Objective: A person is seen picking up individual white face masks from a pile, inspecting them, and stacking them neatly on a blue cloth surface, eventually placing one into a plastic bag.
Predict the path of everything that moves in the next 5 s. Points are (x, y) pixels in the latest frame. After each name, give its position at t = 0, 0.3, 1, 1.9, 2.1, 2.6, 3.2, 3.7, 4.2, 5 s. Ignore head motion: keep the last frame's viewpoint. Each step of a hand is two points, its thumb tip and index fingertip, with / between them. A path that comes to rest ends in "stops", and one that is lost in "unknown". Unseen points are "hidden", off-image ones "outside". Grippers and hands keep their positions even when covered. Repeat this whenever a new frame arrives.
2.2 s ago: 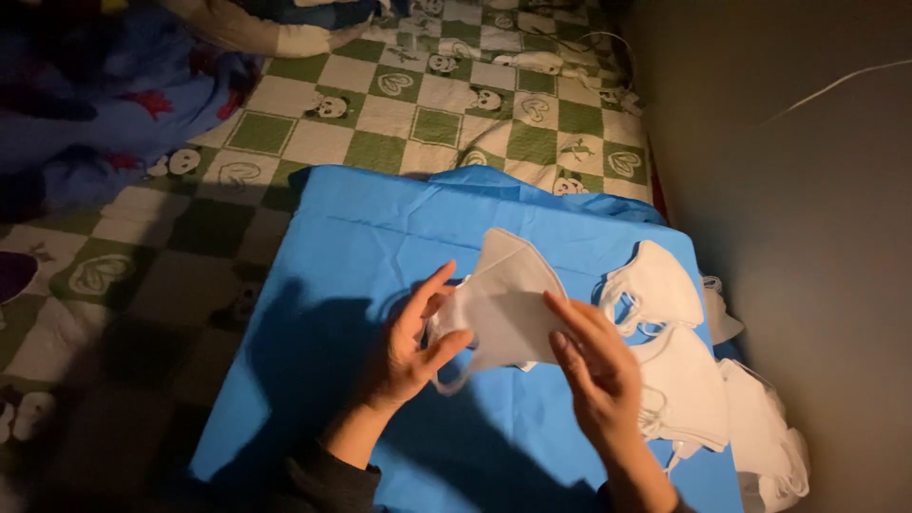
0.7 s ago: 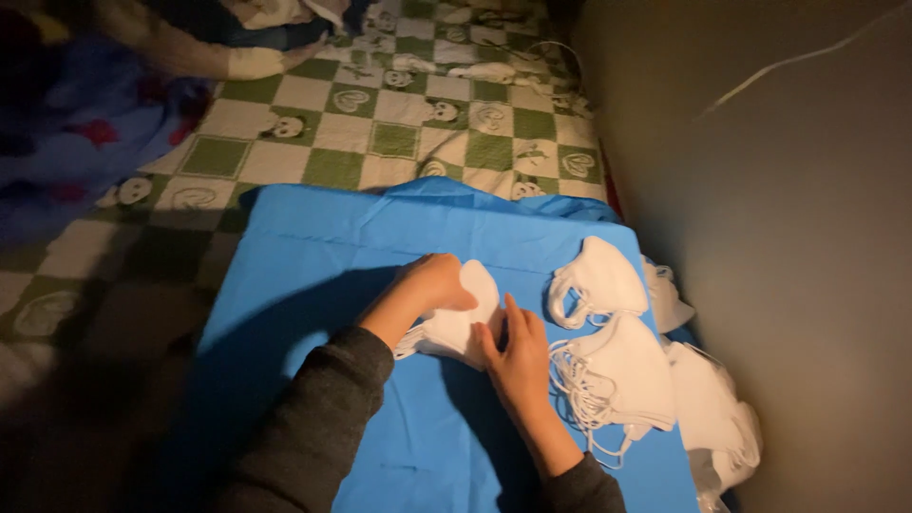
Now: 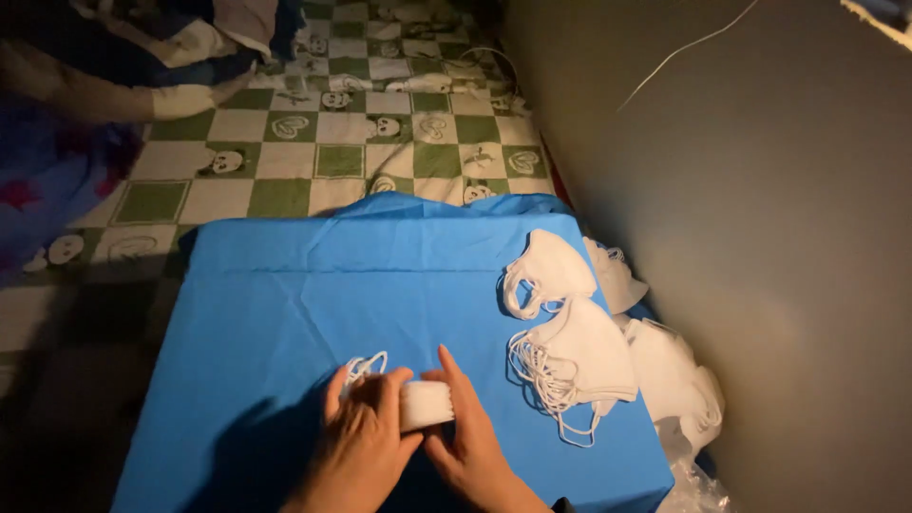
stack of white face masks: (422, 403) (425, 402) (424, 449) (443, 431) (443, 431) (443, 431) (443, 431) (443, 431) (443, 431) (432, 447)
clear plastic bag: hidden hidden hidden hidden hidden outside (562, 402) (433, 330) (369, 307) (380, 316)
left hand: (416, 436)/(407, 376) (418, 426)/(407, 390) (407, 487)/(388, 427) (374, 460)/(363, 404) (356, 458)/(352, 403) (390, 457)/(378, 404) (394, 482)/(385, 400) (383, 430)/(376, 362) (363, 355)/(367, 318) (356, 339)/(370, 323)
right hand: (430, 423)/(444, 352) (427, 435)/(451, 368) (447, 467)/(447, 425) (548, 456)/(554, 413) (703, 471)/(703, 452) outside/(767, 494) (618, 374)/(640, 327) (484, 302)/(487, 269) (455, 341)/(462, 282) (454, 433)/(469, 405)

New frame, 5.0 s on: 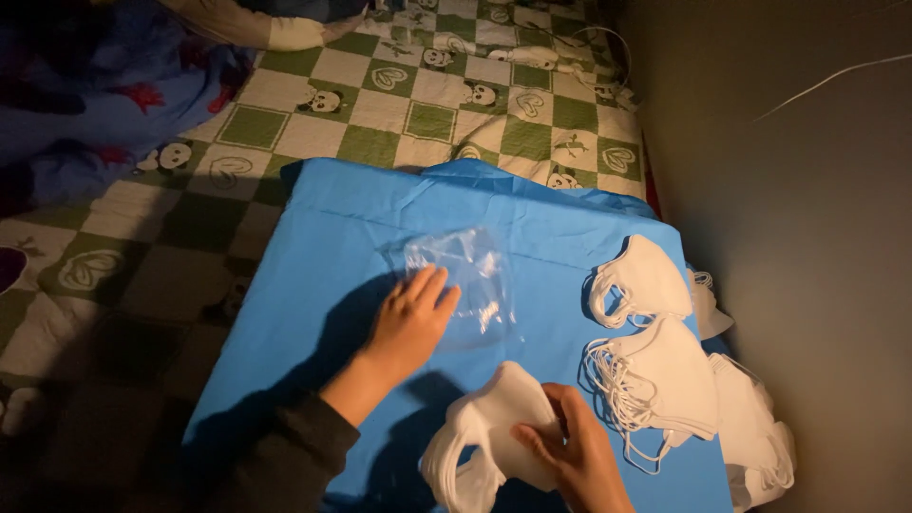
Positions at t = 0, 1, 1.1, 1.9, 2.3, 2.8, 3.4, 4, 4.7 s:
stack of white face masks: (496, 430) (469, 402) (470, 402) (457, 387) (457, 378) (461, 363) (467, 314) (443, 299) (463, 314)
clear plastic bag: (462, 288) (490, 300) (495, 303) (477, 315) (477, 315) (473, 316) (460, 314) (442, 310) (458, 317)
left hand: (433, 304)/(451, 293) (467, 329)/(485, 320) (468, 337)/(485, 328) (456, 344)/(427, 302) (426, 345)/(426, 317) (429, 365)/(419, 312) (440, 392)/(438, 341) (435, 394)/(425, 328) (411, 351)/(430, 308)
right hand: (518, 422)/(533, 398) (500, 394)/(476, 363) (501, 391)/(475, 358) (500, 432)/(468, 357) (505, 379)/(479, 345) (488, 387)/(465, 342) (502, 341)/(448, 298) (474, 348)/(458, 299) (482, 418)/(464, 376)

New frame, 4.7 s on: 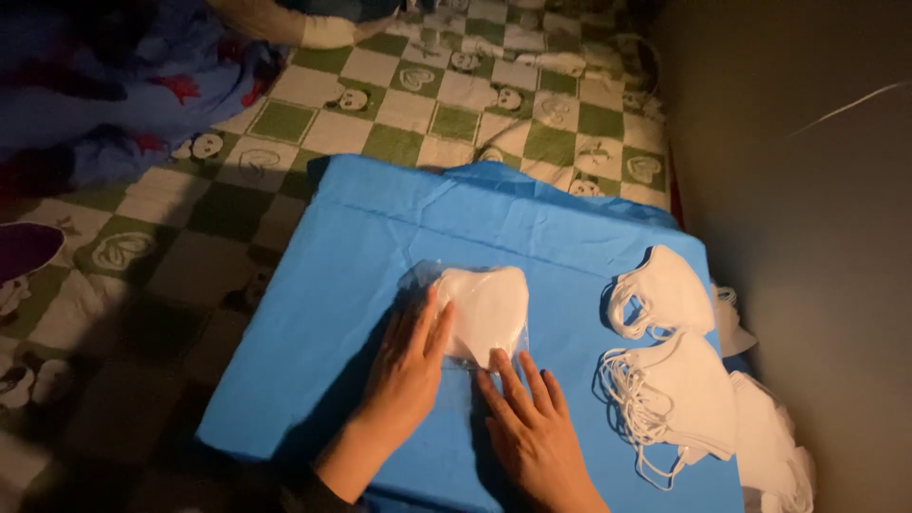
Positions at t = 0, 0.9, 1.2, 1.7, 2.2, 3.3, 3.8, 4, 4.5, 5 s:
stack of white face masks: (482, 313) (476, 318) (472, 315) (473, 316) (464, 326) hidden hidden hidden hidden hidden
clear plastic bag: (476, 316) (471, 325) (469, 319) (469, 318) (461, 330) hidden hidden hidden hidden hidden
left hand: (428, 347)/(448, 306) (457, 440)/(442, 368) (426, 352)/(415, 353) (434, 345)/(419, 320) (440, 365)/(445, 335) unknown
right hand: (494, 419)/(479, 375) (518, 378)/(513, 370) (520, 362)/(518, 368) (522, 357)/(521, 367) (530, 357)/(523, 358) (604, 472)/(588, 446) outside (761, 494)/(768, 479) (735, 433)/(728, 430) (745, 445)/(748, 448)

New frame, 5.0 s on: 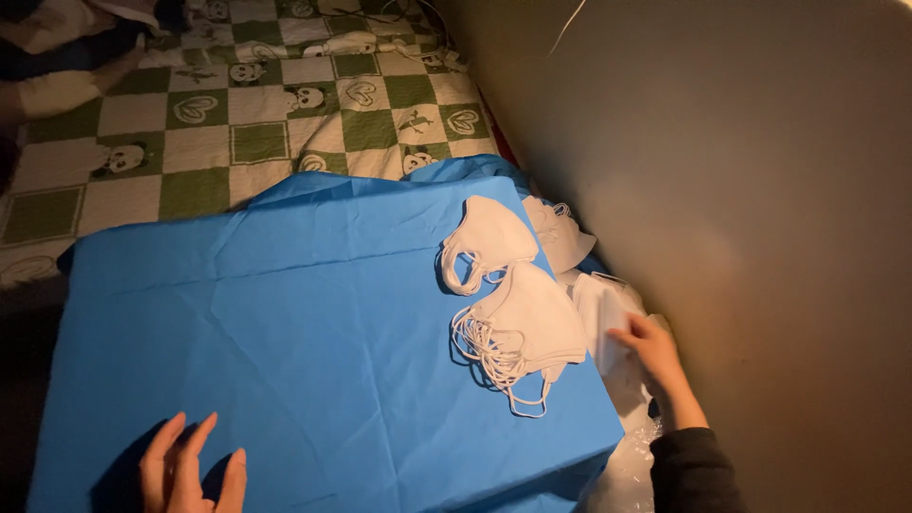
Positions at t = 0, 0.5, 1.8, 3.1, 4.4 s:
single white face mask: (621, 328) (669, 337) (584, 314) (503, 323) (492, 232)
left hand: (239, 449)/(215, 423) (240, 447)/(219, 423) (243, 452)/(224, 423) (505, 429)/(483, 339) (475, 251)/(441, 222)
right hand: (610, 333)/(614, 334) (690, 336)/(719, 294) (642, 295)/(637, 289) (483, 380)/(502, 338) (534, 235)/(534, 216)

